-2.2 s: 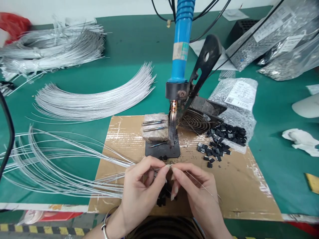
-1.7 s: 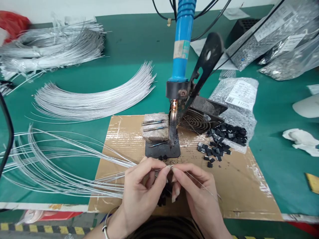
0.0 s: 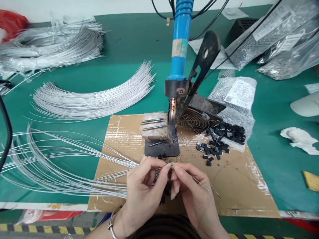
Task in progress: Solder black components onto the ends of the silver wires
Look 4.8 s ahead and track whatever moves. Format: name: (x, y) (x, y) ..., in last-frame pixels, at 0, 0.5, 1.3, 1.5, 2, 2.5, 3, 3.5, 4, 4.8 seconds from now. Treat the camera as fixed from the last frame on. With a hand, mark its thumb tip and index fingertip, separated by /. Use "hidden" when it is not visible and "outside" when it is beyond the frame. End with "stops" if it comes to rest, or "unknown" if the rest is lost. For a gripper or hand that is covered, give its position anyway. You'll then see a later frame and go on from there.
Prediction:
thin solder wire: (202, 184) (245, 208) (228, 189) (216, 185) (212, 187) (213, 188) (199, 180) (196, 184) (198, 180) (198, 179)
small bunch of silver wires: (94, 151) (94, 150) (96, 148) (97, 149) (98, 149) (99, 148) (98, 147) (98, 144) (99, 141) (98, 139)
small black component: hidden hidden (193, 167) (183, 167) (177, 171) (178, 167) (174, 159) (172, 153) (171, 150) (171, 149)
left hand: (165, 167)/(166, 171) (165, 165)/(167, 167) (166, 165)/(167, 171) (167, 167)/(168, 173) (170, 169)/(171, 176) (172, 165)/(172, 173) (168, 159)/(168, 165) (166, 153)/(167, 159) (165, 149)/(166, 153) (164, 148)/(166, 153)
right hand: (177, 168)/(172, 172) (205, 162)/(217, 166) (196, 164)/(194, 165) (185, 164)/(183, 164) (179, 168)/(177, 167) (194, 163)/(180, 159) (193, 167)/(193, 179) (181, 166)/(185, 175) (181, 161)/(186, 170) (181, 159)/(185, 169)

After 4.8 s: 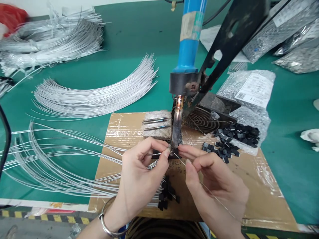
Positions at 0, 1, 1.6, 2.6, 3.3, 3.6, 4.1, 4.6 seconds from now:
right hand: (186, 164)/(191, 176) (185, 165)/(190, 175) (185, 165)/(190, 176) (185, 164)/(187, 173) (185, 165)/(186, 175) (184, 165)/(185, 173) stops

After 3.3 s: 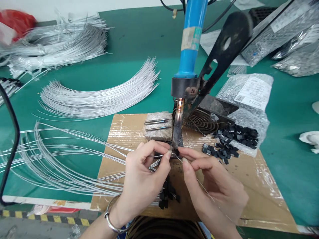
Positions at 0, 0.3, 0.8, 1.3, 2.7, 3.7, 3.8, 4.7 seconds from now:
thin solder wire: (205, 190) (205, 190) (204, 193) (204, 193) (215, 192) (258, 192) (258, 192) hidden
small bunch of silver wires: (97, 141) (98, 141) (97, 141) (97, 141) (95, 147) hidden hidden hidden
small black component: (176, 153) (176, 154) (176, 154) (176, 154) (170, 157) hidden hidden hidden
left hand: (167, 153)/(170, 159) (167, 153)/(170, 159) (167, 153)/(170, 159) (167, 154)/(171, 159) (162, 158)/(164, 166) (133, 102)/(132, 99) (135, 101)/(133, 95) (132, 160)/(126, 167)
right hand: (185, 164)/(187, 174) (184, 165)/(186, 172) (183, 165)/(184, 170) (183, 166)/(184, 171) (193, 165)/(196, 174) (228, 162)/(236, 168) (228, 162)/(236, 167) unknown

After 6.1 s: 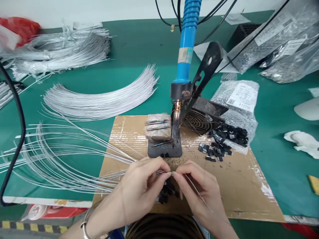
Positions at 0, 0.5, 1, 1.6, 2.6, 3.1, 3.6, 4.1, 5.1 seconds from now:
thin solder wire: (198, 193) (205, 174) (200, 181) (204, 182) (205, 183) (205, 183) (205, 182) (203, 183) (206, 180)
left hand: (165, 175)/(167, 179) (169, 165)/(166, 174) (170, 165)/(166, 176) (168, 166)/(166, 177) (167, 167)/(165, 177) (167, 166)/(166, 174) (168, 164)/(167, 172) (167, 166)/(168, 173) (169, 169)/(171, 176)
right hand: (176, 175)/(178, 186) (206, 161)/(183, 163) (179, 166)/(170, 166) (177, 168)/(173, 174) (178, 167)/(173, 174) (178, 166)/(173, 173) (182, 164)/(173, 166) (176, 168)/(173, 171) (179, 169)/(177, 177)

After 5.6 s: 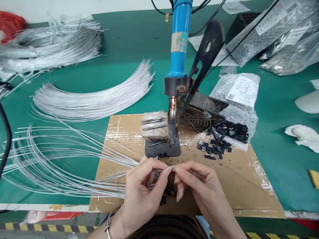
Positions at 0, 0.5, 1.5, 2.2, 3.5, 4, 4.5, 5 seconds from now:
thin solder wire: (206, 180) (204, 184) (256, 194) (217, 183) (207, 182) (202, 181) (204, 177) (203, 177)
small bunch of silver wires: (95, 143) (96, 143) (95, 143) (96, 143) (98, 141) (99, 138) stops
small black component: hidden hidden (214, 161) (182, 164) (175, 160) (173, 153) (173, 149) (172, 149)
left hand: (167, 169)/(168, 176) (166, 168)/(167, 173) (164, 162)/(165, 164) (165, 164)/(166, 169) (167, 159)/(169, 165) (166, 152)/(167, 159) (166, 148)/(166, 153) (165, 148)/(165, 153)
right hand: (178, 168)/(175, 177) (177, 169)/(172, 172) (217, 162)/(217, 160) (185, 163)/(182, 160) (200, 163)/(195, 169) (186, 162)/(190, 174) (184, 158)/(189, 170) (184, 157)/(189, 169)

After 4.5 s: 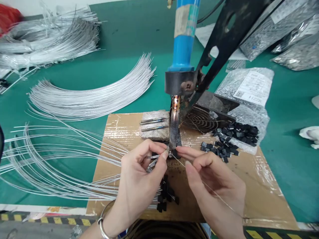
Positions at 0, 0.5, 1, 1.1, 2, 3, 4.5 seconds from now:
right hand: (187, 163)/(193, 178) (187, 162)/(192, 178) (187, 163)/(192, 178) (187, 162)/(192, 178) (185, 165)/(190, 178) (185, 164)/(188, 177) (181, 166)/(185, 176)

